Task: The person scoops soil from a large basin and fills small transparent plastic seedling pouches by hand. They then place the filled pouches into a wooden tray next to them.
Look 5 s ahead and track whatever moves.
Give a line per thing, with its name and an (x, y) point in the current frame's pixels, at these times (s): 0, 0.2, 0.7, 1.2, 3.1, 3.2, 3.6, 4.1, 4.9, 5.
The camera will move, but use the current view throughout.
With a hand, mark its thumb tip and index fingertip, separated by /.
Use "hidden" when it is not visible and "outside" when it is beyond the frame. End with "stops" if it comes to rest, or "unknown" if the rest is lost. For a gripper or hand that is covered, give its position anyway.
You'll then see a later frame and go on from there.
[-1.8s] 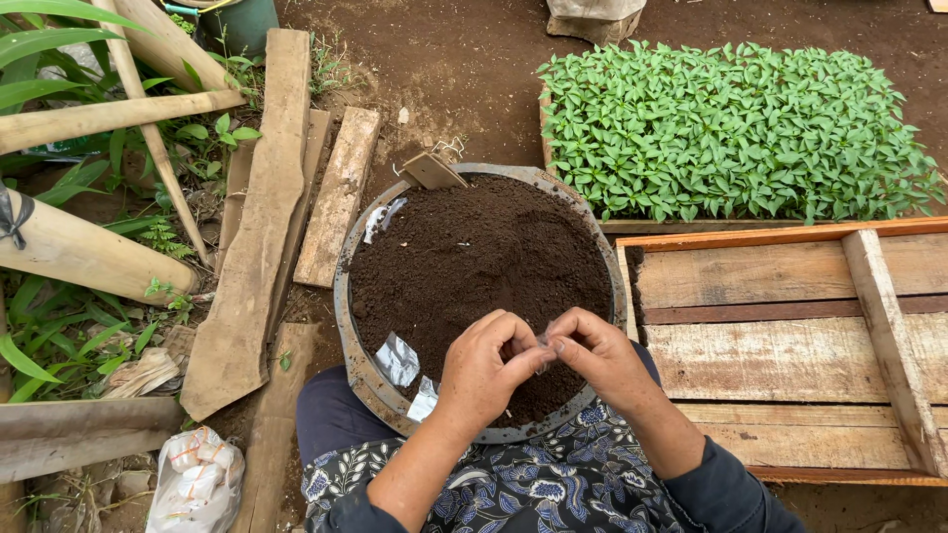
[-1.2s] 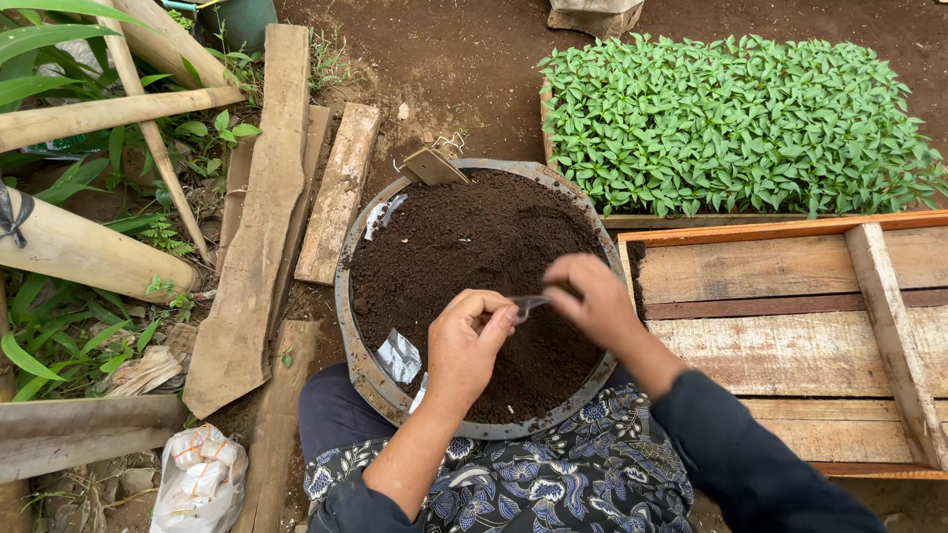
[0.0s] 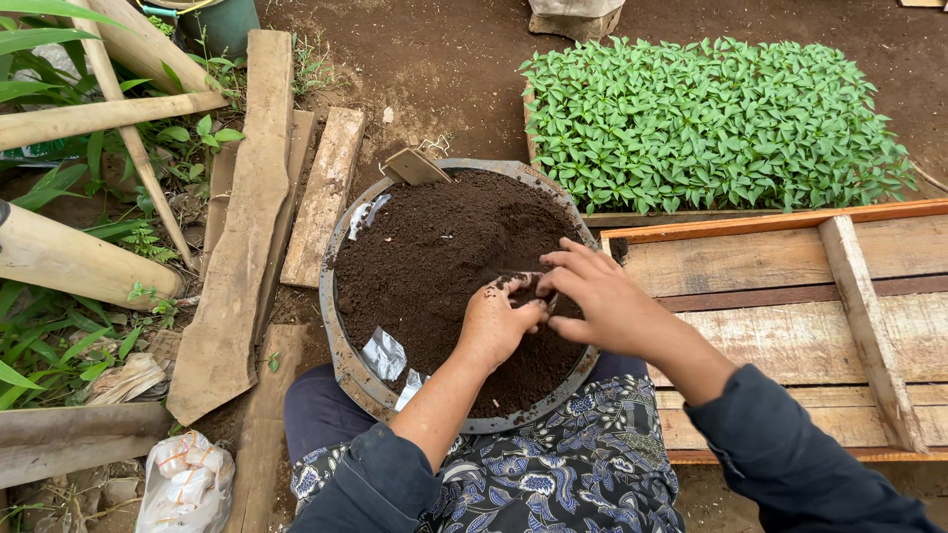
small transparent plastic seedling pouch: (526, 293) (507, 293) (478, 306) (477, 292) (629, 263) stops
small transparent plastic seedling pouch: (410, 389) (410, 389) (410, 389) (410, 389) hidden (374, 412) (464, 339) (449, 317) (472, 329) (478, 325)
left hand: (547, 306)/(541, 290) (523, 286)/(515, 254) (440, 289)/(462, 278) (422, 281)/(466, 265) unknown
right hand: (551, 323)/(545, 292) (535, 301)/(538, 296) (530, 329)/(533, 273) (513, 283)/(496, 257) (623, 262)/(639, 253) (624, 259)/(642, 244) (541, 270)/(524, 252) (457, 306)/(464, 316) (476, 313)/(483, 322) (481, 314)/(485, 316)

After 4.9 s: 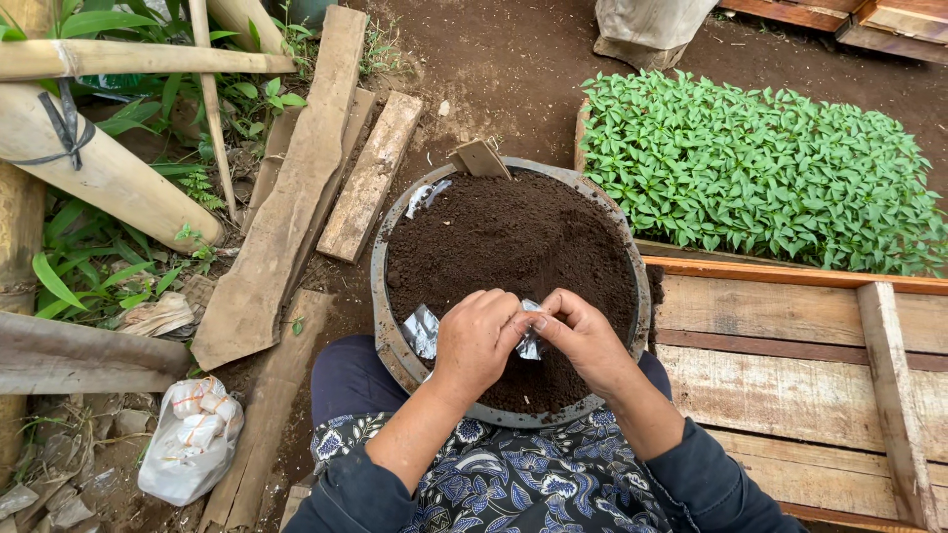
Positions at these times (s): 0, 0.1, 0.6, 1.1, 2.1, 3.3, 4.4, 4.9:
small transparent plastic seedling pouch: (529, 329) (536, 326) (551, 335) (540, 309) (582, 301) (540, 276) (724, 269) (664, 312)
left hand: (531, 311)/(515, 326) (537, 323)/(527, 314) (576, 368)/(555, 326) (525, 305)/(519, 301) (596, 314)/(576, 296) (502, 265)/(522, 247) (533, 331)/(544, 312) unknown
right hand: (534, 314)/(538, 324) (540, 316)/(542, 318) (558, 332)/(563, 336) (600, 287)/(603, 273) (605, 324)/(599, 300) (569, 276)/(555, 247) (710, 272)/(719, 261) (664, 320)/(668, 316)

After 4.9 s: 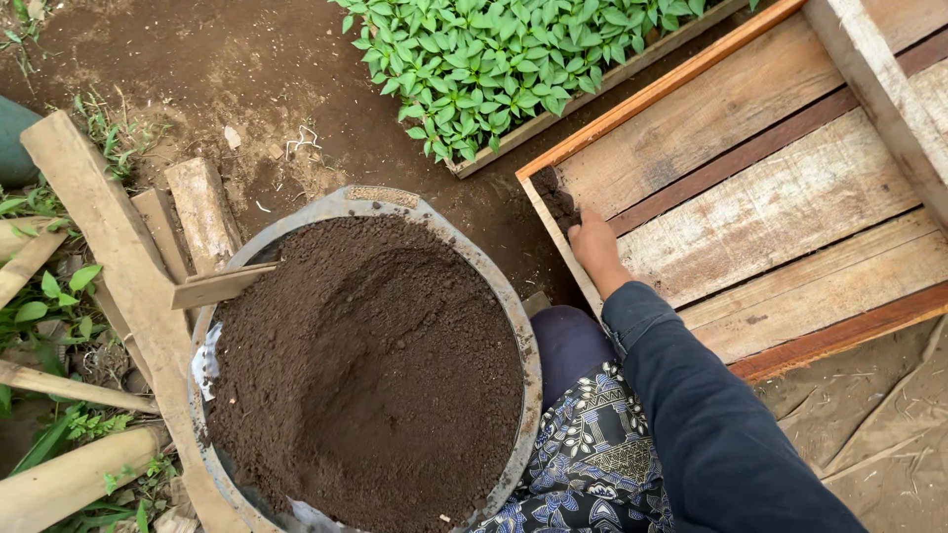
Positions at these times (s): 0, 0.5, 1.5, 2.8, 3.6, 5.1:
small transparent plastic seedling pouch: (311, 517) (326, 521) outside outside outside outside
right hand: (577, 225)/(582, 210) (548, 229)/(565, 189) outside/(232, 527) outside (362, 407)/(354, 387) (332, 455)/(338, 362)

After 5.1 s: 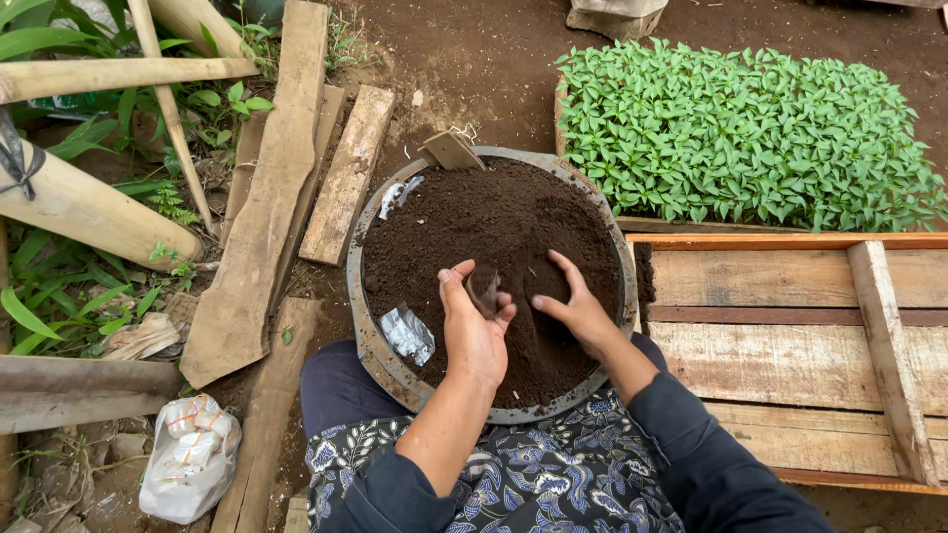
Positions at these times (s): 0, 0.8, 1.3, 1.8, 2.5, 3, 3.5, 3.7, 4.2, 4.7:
small transparent plastic seedling pouch: (483, 292) (545, 277) (691, 240) (653, 309) stops
small transparent plastic seedling pouch: (407, 335) (407, 335) (407, 335) (407, 335) (426, 329) (459, 328) (458, 313) (480, 323) (495, 317) (509, 319)
left hand: (443, 273)/(472, 267) (478, 265)/(534, 249) (590, 261)/(592, 248) (311, 352)/(300, 365) (427, 323)/(422, 323) (458, 314)/(452, 315) (453, 312)/(457, 304) (480, 327)/(464, 327) (472, 309)/(491, 324) (482, 313)/(500, 305)
right hand: (525, 295)/(544, 249) (563, 261)/(563, 243) (670, 255)/(679, 227) (655, 316)/(661, 305) (660, 259)/(662, 236) (472, 329)/(461, 293) (465, 311)/(476, 309) (483, 313)/(485, 330) (504, 318)/(507, 321) (562, 247)/(557, 243)

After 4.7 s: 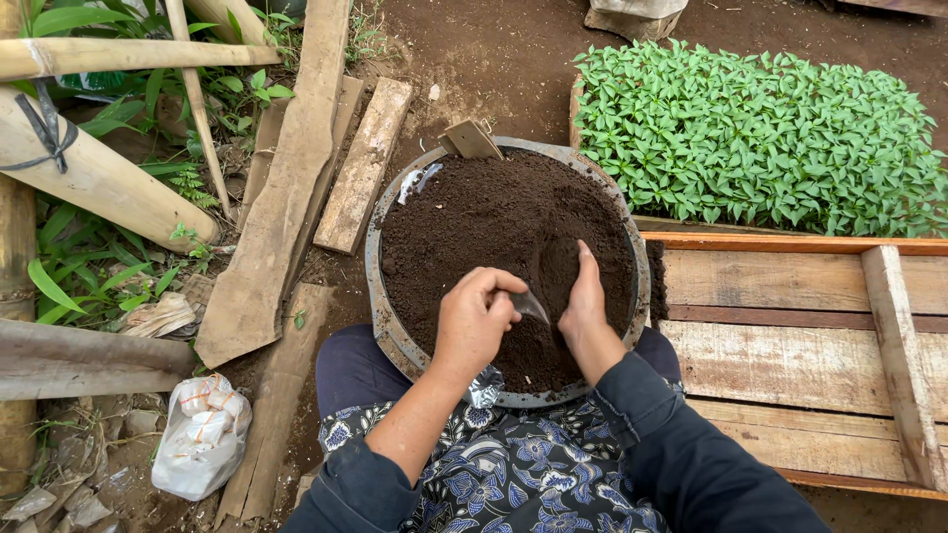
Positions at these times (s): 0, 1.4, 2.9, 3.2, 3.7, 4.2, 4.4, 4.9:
small transparent plastic seedling pouch: (529, 305) (539, 268) (678, 227) (707, 298) (660, 327) (662, 325) (664, 324) (672, 320)
small transparent plastic seedling pouch: (484, 386) (484, 386) hidden (471, 383) (423, 372) (547, 316) (551, 314) (527, 323)
left hand: (503, 298)/(521, 291) (505, 257)/(533, 247) (612, 251)/(613, 232) (470, 357)/(464, 339) (434, 372)/(426, 375) (541, 310)/(535, 301) (540, 308)/(529, 302) (546, 308)/(513, 298)
right hand: (581, 238)/(575, 236) (578, 271)/(584, 226) (658, 241)/(664, 214) (696, 301)/(708, 294) (656, 331)/(664, 325) (674, 276)/(682, 255) (647, 241)/(639, 216) (526, 299)/(525, 315)

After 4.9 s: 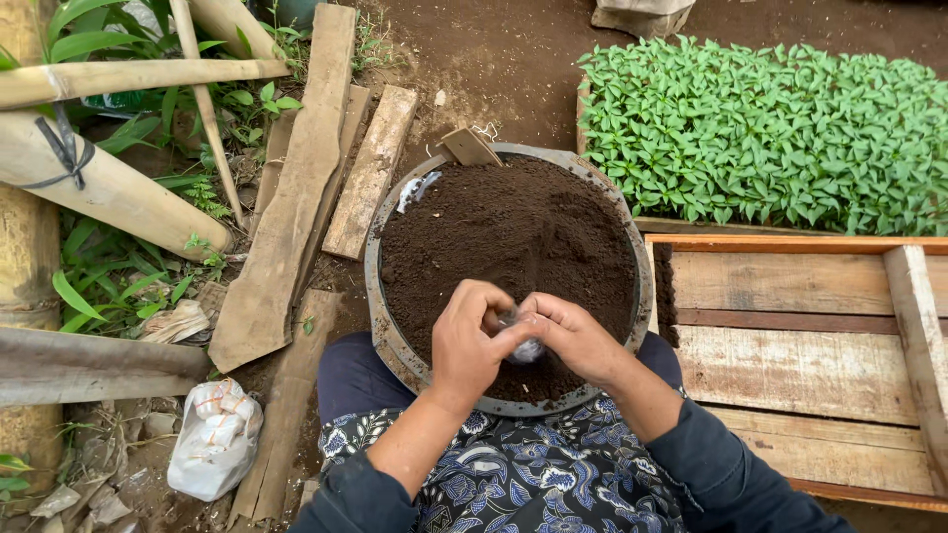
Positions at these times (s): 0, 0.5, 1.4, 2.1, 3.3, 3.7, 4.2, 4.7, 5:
small transparent plastic seedling pouch: (521, 339) (483, 333) (562, 315) (587, 298) (510, 279) (540, 274) (694, 230) (691, 347) (671, 354)
small transparent plastic seedling pouch: hidden hidden hidden hidden (590, 321) (590, 321) (590, 321) (601, 304) (617, 292)
left hand: (541, 323)/(509, 313) (467, 294)/(487, 314) (556, 322)/(553, 309) (569, 297)/(573, 279) (459, 263)/(510, 255) (482, 258)/(534, 236) (627, 285)/(624, 252) (602, 312)/(607, 300) (621, 292)/(621, 283)
right hand: (524, 313)/(524, 328) (501, 311)/(508, 317) (601, 204)/(577, 211) (600, 297)/(603, 285) (536, 277)/(525, 254) (551, 262)/(554, 242) (663, 243)/(672, 216) (674, 353)/(682, 345) (664, 359)/(672, 348)

